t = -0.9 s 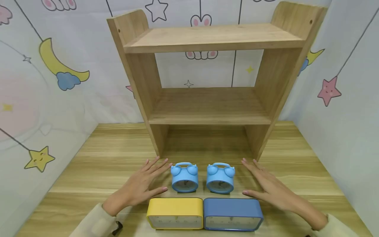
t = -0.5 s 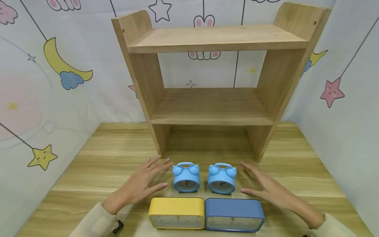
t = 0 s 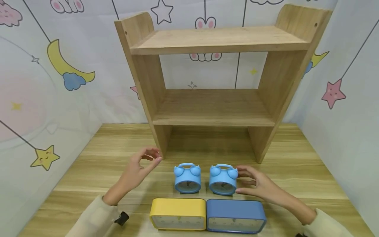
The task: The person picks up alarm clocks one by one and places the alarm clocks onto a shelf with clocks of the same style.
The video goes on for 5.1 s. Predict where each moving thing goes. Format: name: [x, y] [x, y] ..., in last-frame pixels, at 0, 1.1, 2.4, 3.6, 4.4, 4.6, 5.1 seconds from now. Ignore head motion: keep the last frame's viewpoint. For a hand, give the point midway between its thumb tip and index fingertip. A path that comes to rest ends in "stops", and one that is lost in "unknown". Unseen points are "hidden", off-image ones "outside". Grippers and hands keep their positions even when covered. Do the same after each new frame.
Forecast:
light blue round twin-bell alarm clock: [223, 181] [223, 181] [225, 177] [247, 121] [261, 63] [263, 50] [269, 23]
left hand: [158, 153] [139, 84] [137, 78] stops
right hand: [231, 177] [226, 179] [228, 174] [257, 112] [279, 52] [282, 38] [290, 5]

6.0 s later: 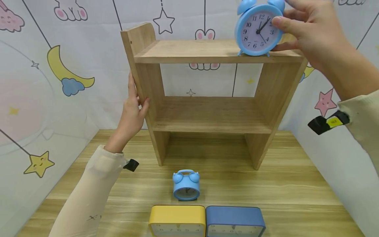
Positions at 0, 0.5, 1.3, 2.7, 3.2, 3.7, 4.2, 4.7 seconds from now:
right hand: [268, 11] [265, 11] [276, 13] [239, 129] [215, 160] [202, 174] [193, 181] [190, 184]

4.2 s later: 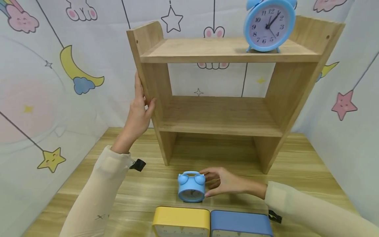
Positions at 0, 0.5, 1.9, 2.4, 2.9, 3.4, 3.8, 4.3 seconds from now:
light blue round twin-bell alarm clock: [192, 188] [192, 188] [199, 163] [203, 151] [204, 145] [200, 129] [197, 110] [189, 73]
right hand: [198, 183] [195, 186] [204, 159] [210, 144] [212, 137] [209, 121] [211, 101] [205, 59]

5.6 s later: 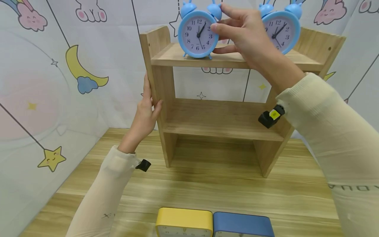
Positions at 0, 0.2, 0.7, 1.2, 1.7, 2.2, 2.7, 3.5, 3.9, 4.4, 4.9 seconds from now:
right hand: [212, 18] [210, 19] [210, 20] [216, 29] [223, 86] [231, 145] [244, 180] [260, 218] [260, 221] [264, 231] [264, 230]

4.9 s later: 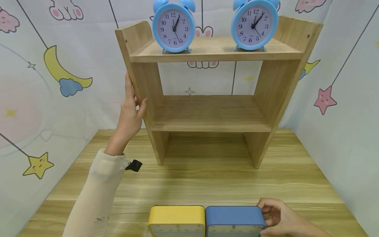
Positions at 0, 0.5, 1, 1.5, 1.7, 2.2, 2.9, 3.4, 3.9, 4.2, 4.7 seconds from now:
dark blue rectangular alarm clock: [235, 223] [234, 221] [235, 217] [236, 206] [237, 201] [238, 189] [234, 171] [227, 156] [218, 140] [211, 131] [201, 116]
right hand: [255, 221] [253, 218] [253, 212] [254, 203] [255, 198] [255, 185] [252, 167] [245, 151] [235, 136] [230, 126] [219, 112]

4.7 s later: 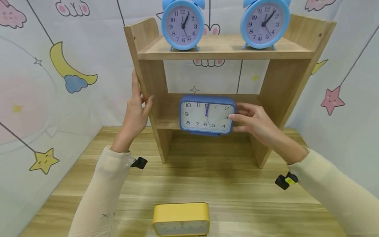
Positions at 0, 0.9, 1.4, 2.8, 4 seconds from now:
dark blue rectangular alarm clock: [207, 115] [195, 107] stops
right hand: [225, 111] [212, 101] [210, 101] [227, 120] [206, 211]

